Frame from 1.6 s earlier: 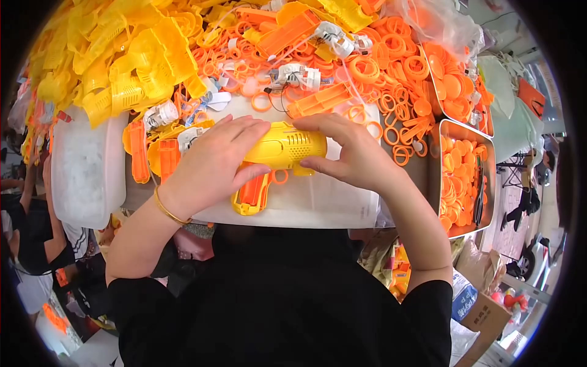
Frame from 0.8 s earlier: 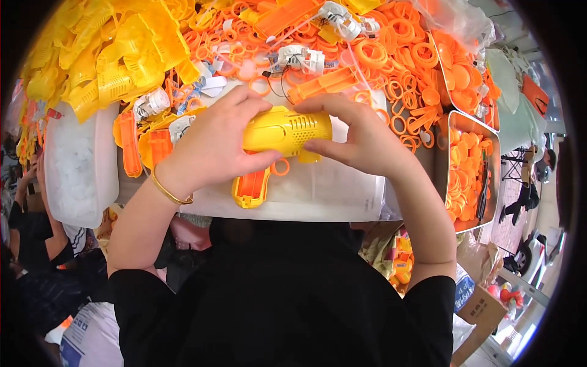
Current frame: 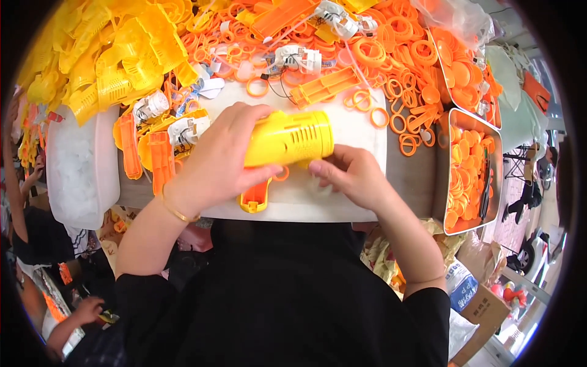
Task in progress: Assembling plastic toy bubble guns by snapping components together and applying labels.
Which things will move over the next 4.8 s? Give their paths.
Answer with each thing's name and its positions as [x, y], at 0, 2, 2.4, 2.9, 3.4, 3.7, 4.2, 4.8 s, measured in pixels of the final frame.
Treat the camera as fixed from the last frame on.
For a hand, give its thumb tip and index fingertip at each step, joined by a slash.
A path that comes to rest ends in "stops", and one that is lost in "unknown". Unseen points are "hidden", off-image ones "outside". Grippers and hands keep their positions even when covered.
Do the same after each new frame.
yellow bubble gun: [277, 145] [274, 176] [238, 180] [252, 186] [292, 192] [292, 189] [293, 187] [286, 194]
large orange nozzle ring: hidden hidden [372, 102] [332, 154] [315, 173] [315, 162] [315, 151] [303, 150]
left hand: [277, 170]/[267, 118] [288, 162]/[288, 123] [223, 169]/[236, 116] [254, 187]/[255, 135] [316, 231]/[298, 132] [317, 218]/[296, 112] [316, 197]/[307, 115] [303, 194]/[302, 130]
right hand: [311, 167]/[312, 165] [367, 107]/[374, 93] [390, 92]/[376, 79] [339, 173]/[333, 137] [310, 227]/[301, 144] [318, 204]/[305, 128] [342, 151]/[315, 116] [309, 191]/[304, 130]

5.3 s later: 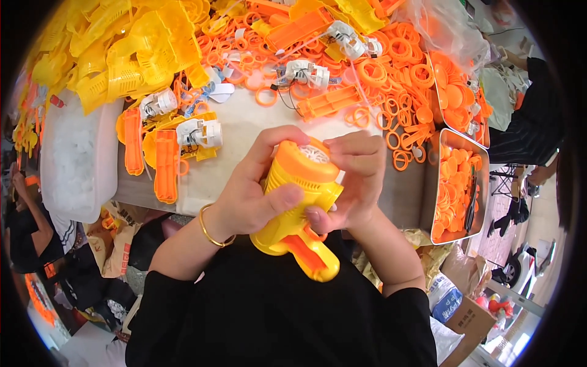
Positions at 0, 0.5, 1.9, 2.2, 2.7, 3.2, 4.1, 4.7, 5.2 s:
yellow bubble gun: [295, 204] [267, 195] [289, 183] [287, 181] [280, 174] [263, 169] [297, 169] [303, 168] [301, 164]
large orange nozzle ring: [307, 161] [264, 154] [296, 143] [294, 142] [285, 145] [243, 129] [267, 140] [272, 139] [264, 135]
small orange collar ring: hidden hidden [312, 182] [313, 182] [301, 183] [273, 156] [288, 144] [295, 141] [288, 136]
small orange end cap: hidden hidden hidden hidden hidden hidden hidden [346, 160] [349, 182]
left hand: [295, 199]/[298, 134] [274, 186]/[260, 123] [317, 200]/[291, 120] [310, 196]/[287, 120] [298, 197]/[281, 120] [282, 182]/[229, 110] [323, 211]/[332, 170] [337, 206]/[343, 157] [338, 199]/[355, 158]
right hand: [297, 211]/[333, 157] [359, 136]/[367, 124] [317, 182]/[324, 166] [317, 187]/[300, 117] [307, 201]/[304, 187] [305, 233]/[305, 189] [434, 146]/[438, 141] [357, 160]/[363, 148] [345, 198]/[350, 160]

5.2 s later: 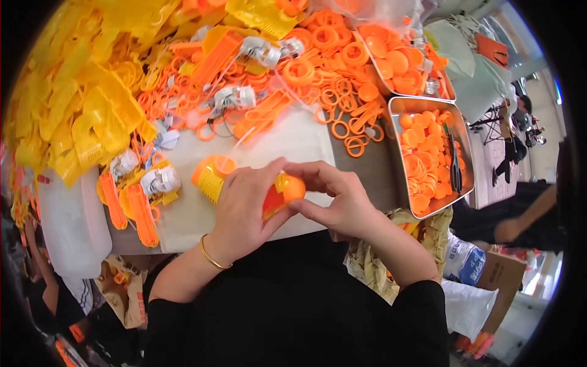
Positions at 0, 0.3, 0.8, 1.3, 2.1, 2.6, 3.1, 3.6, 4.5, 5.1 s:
yellow bubble gun: [243, 186] [238, 190] [239, 187] [222, 176] [222, 175] [226, 169] [236, 179] [248, 200] [267, 210] [277, 189]
large orange nozzle ring: [203, 172] [199, 175] [200, 170] [184, 157] [186, 159] [191, 157] [194, 161] [207, 172] hidden hidden
small orange collar ring: [224, 165] [221, 170] [223, 167] [202, 154] [201, 153] [211, 154] [219, 154] hidden hidden hidden
small orange end cap: hidden hidden hidden hidden hidden hidden [292, 183] hidden hidden [316, 179]
large orange round cap: hidden hidden hidden hidden hidden hidden hidden hidden [280, 208] [283, 186]
left hand: [291, 208]/[289, 166] [286, 214]/[282, 180] [289, 211]/[278, 175] [265, 199]/[249, 165] [258, 196]/[240, 164] [268, 191]/[252, 154] [283, 201]/[279, 165] [264, 245]/[258, 196] [288, 228]/[275, 178] [289, 210]/[274, 163]
right hand: [294, 205]/[290, 168] [297, 208]/[286, 140] [280, 163]/[252, 154] [332, 164]/[324, 153] [415, 129]/[419, 125] [401, 119]/[401, 112] [298, 134]/[270, 128] [292, 151]/[283, 158] [257, 164]/[261, 144] [251, 135]/[238, 139]

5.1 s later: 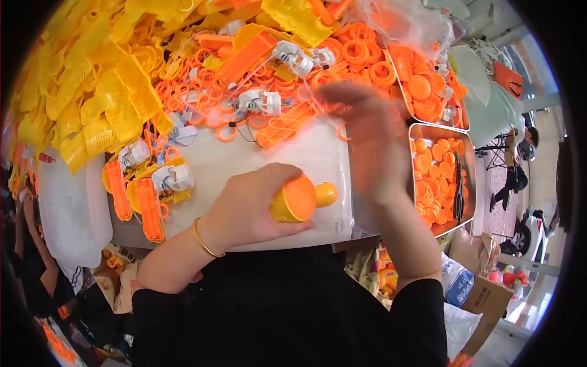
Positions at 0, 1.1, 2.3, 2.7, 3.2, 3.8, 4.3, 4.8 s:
yellow bubble gun: [293, 200] [264, 207] [260, 207] stops
small orange end cap: [331, 193] [305, 242] [301, 247] stops
orange oval loop clip: hidden [248, 175] [258, 182] stops
white motor mechanism with wires: [258, 103] [258, 103] [275, 107] [256, 100] stops
orange battery compartment: [286, 126] [286, 126] [293, 143] [315, 130] stops
left hand: [306, 224]/[297, 176] [259, 234]/[242, 173] [229, 229]/[217, 176] [210, 172]/[212, 141] [272, 117]/[279, 110] [244, 84]/[239, 59] [238, 72]/[239, 46] [178, 119]/[182, 108]
right hand: [285, 150]/[265, 147] [264, 179]/[259, 174] [290, 151]/[287, 136] [359, 82]/[359, 76] [353, 103]/[360, 103] [303, 98]/[300, 89] [306, 110]/[304, 103] [287, 128]/[287, 125]

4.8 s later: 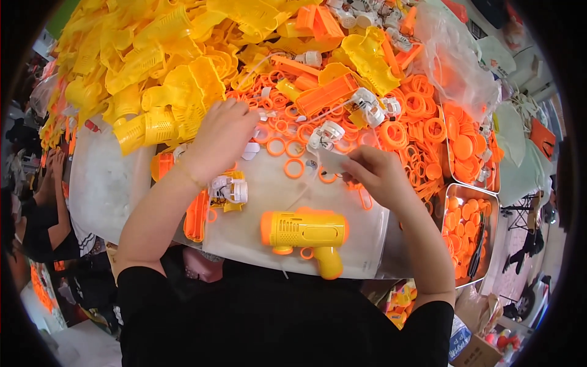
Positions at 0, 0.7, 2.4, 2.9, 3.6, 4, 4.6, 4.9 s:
grey sticker sheet: [332, 161] [284, 187] [302, 167] [326, 177] [310, 168] [303, 173] [301, 178] [319, 174]
orange oval loop with label: hidden hidden [286, 168] [285, 187] [284, 181] stops
left hand: [246, 130]/[252, 121] [252, 107]/[255, 103] [285, 171]/[289, 169] [277, 184]/[272, 178] [281, 149]/[288, 141] [285, 174]/[299, 172] [288, 174]/[300, 175] [274, 170]/[274, 169]
right hand: [347, 167]/[346, 164] [291, 182]/[289, 178] [303, 168]/[307, 160] [322, 177]/[323, 173] [327, 167]/[321, 162] [308, 171]/[308, 165] [301, 174]/[306, 166] [315, 167]/[319, 163]

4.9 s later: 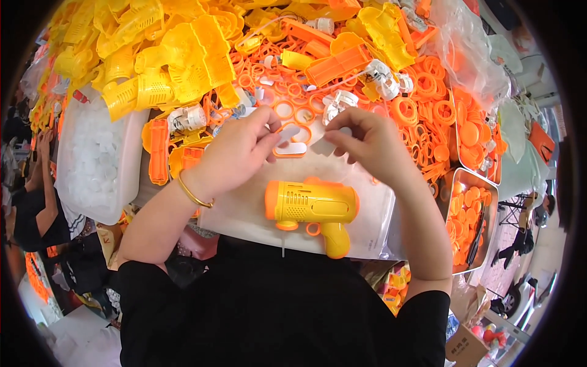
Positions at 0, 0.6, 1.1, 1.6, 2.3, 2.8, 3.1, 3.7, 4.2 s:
grey sticker sheet: [329, 143] [326, 111] [314, 118] [292, 116] [289, 124] [317, 138] [336, 155] [377, 173] hidden
orange oval loop with label: [286, 134] [270, 130] stops
orange oval loop with label: hidden hidden hidden hidden hidden [294, 125] [316, 150] [341, 162] [344, 173]
yellow gun half shell: [199, 58] [199, 58] [198, 57] [196, 57] [201, 44] [207, 67] stops
left hand: [279, 137]/[279, 136] [267, 93]/[269, 87] [218, 42]/[220, 37] [205, 121]/[204, 119] [240, 96]/[237, 82] [277, 124]/[297, 119] [299, 144]/[321, 146] [329, 164]/[340, 158] [333, 177]/[344, 166]
right hand: [325, 135]/[329, 131] [328, 117]/[322, 108] [313, 118]/[306, 107] [290, 117]/[284, 109] [296, 122]/[292, 115] [321, 135]/[328, 130] [337, 151]/[343, 142] [377, 167]/[380, 162] [361, 172]/[368, 163]

